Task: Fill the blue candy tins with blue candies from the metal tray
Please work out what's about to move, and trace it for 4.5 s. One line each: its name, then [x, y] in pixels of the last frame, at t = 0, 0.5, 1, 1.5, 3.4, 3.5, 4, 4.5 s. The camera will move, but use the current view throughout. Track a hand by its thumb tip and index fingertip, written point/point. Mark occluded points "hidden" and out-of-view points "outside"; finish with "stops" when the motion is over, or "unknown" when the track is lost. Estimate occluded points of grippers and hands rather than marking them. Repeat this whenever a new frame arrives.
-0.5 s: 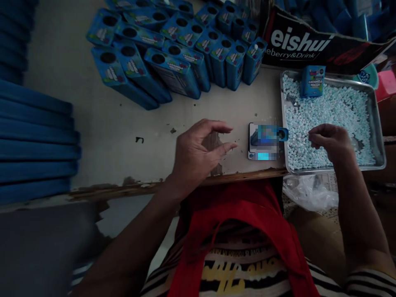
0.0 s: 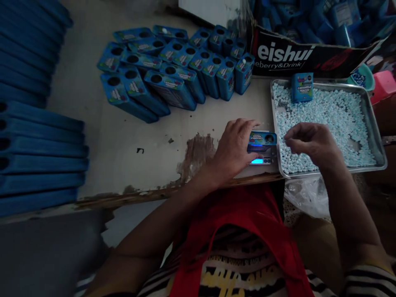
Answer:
blue candy tin: [261, 140] [182, 114] [25, 77] [42, 101] stops
blue candy tin: [144, 91] [144, 91] [156, 95] [227, 130] [253, 142] [253, 142] [265, 147] [255, 134]
bunch of blue candy tins: [195, 62] [195, 62] [195, 62] [195, 62] [203, 78] stops
left hand: [257, 151]/[260, 125] [193, 125]/[182, 103] [34, 77]/[30, 55] [101, 84]/[62, 57] [150, 53]/[148, 53] [137, 63]/[124, 42] [261, 147]/[265, 139] [252, 143]/[267, 138]
right hand: [285, 143]/[284, 140] [282, 127]/[284, 124] [161, 85]/[146, 78] [224, 129]/[233, 131] [290, 141]/[290, 142] [294, 140]/[292, 140] [294, 136]/[283, 140] [274, 136]/[274, 133]

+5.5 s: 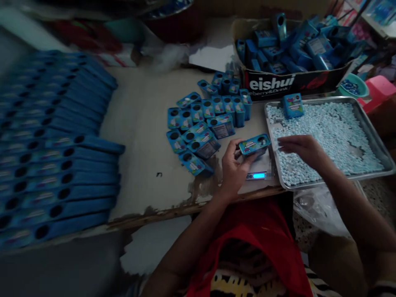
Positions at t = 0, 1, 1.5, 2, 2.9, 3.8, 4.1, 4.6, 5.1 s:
blue candy tin: [254, 147] [97, 129] [96, 133] stops
blue candy tin: [196, 164] [234, 158] [255, 155] [255, 155] [254, 155] [254, 145] [257, 153] stops
left hand: [252, 153]/[247, 143] [108, 120]/[96, 118] unknown
right hand: [281, 143]/[277, 141] [236, 160]/[249, 162] [273, 156]/[277, 143] [287, 163]/[285, 159] [286, 155]/[290, 155] [280, 150]/[278, 144] [280, 147]/[279, 143] [289, 143]/[289, 141] [285, 144]/[285, 144]

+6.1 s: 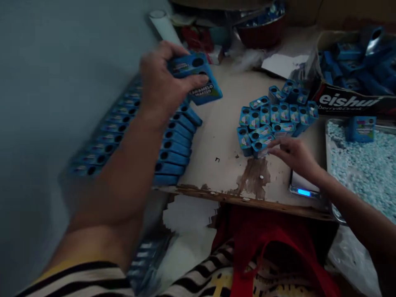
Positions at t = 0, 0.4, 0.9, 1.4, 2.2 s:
blue candy tin: [197, 78] [197, 102] [204, 108] [216, 117] [216, 117]
blue candy tin: [262, 147] [269, 146] [309, 169] [313, 172] [313, 172]
left hand: [212, 91]/[192, 61] [205, 100]/[197, 90] unknown
right hand: [268, 150]/[270, 149] [258, 158]/[265, 157] [307, 175]/[319, 179] [365, 169]/[359, 172] [336, 194]/[331, 186]

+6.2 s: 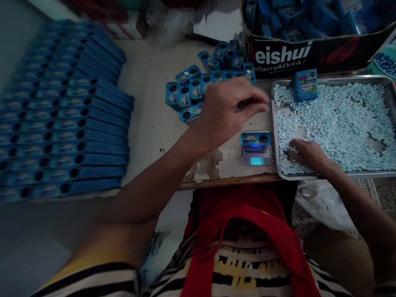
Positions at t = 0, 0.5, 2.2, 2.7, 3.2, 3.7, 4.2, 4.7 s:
blue candy tin: [256, 141] [256, 141] [104, 78] [109, 78] [115, 80] [115, 80] hidden hidden
blue candy tin: [192, 114] [192, 114] [213, 123] [258, 137] stops
left hand: [267, 109]/[266, 103] [230, 132]/[224, 117] [115, 69]/[103, 62] unknown
right hand: [289, 151]/[290, 149] [293, 140]/[297, 141] [219, 129]/[228, 129] [272, 141]/[276, 136] [286, 130]/[288, 114] [304, 134]/[307, 135] [294, 126]/[294, 134] [282, 124]/[279, 127]

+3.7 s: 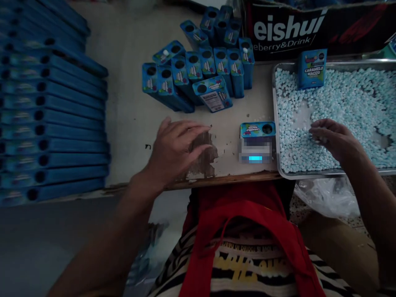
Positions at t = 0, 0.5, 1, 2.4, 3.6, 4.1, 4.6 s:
blue candy tin: [213, 94] [213, 94] [213, 94] hidden [261, 137] stops
left hand: [210, 144]/[208, 130] [237, 145]/[233, 122] [214, 144]/[210, 125] [253, 146]/[252, 124] unknown
right hand: [309, 129]/[311, 130] [299, 121]/[298, 129] [287, 120]/[282, 122] unknown

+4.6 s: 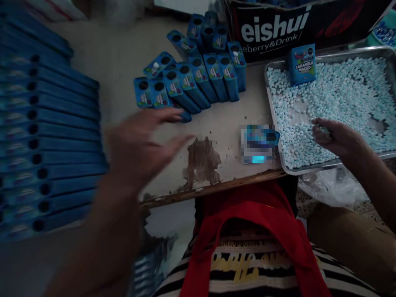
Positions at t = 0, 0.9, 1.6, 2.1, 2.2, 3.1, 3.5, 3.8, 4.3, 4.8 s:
blue candy tin: [262, 137] [281, 126] [257, 137] [263, 136] [263, 136] [269, 138] [258, 128] [253, 127] [259, 136] [231, 127]
left hand: [210, 137]/[193, 115] [273, 122]/[280, 120] [256, 148]/[241, 127] unknown
right hand: [312, 119]/[315, 122] [296, 112]/[287, 118] [296, 127]/[298, 125] [301, 118]/[306, 120] [297, 117]/[302, 118] [292, 123]/[291, 117] [283, 118]/[278, 127] [277, 126]/[276, 127] [267, 128]/[272, 126] [286, 115]/[290, 115]

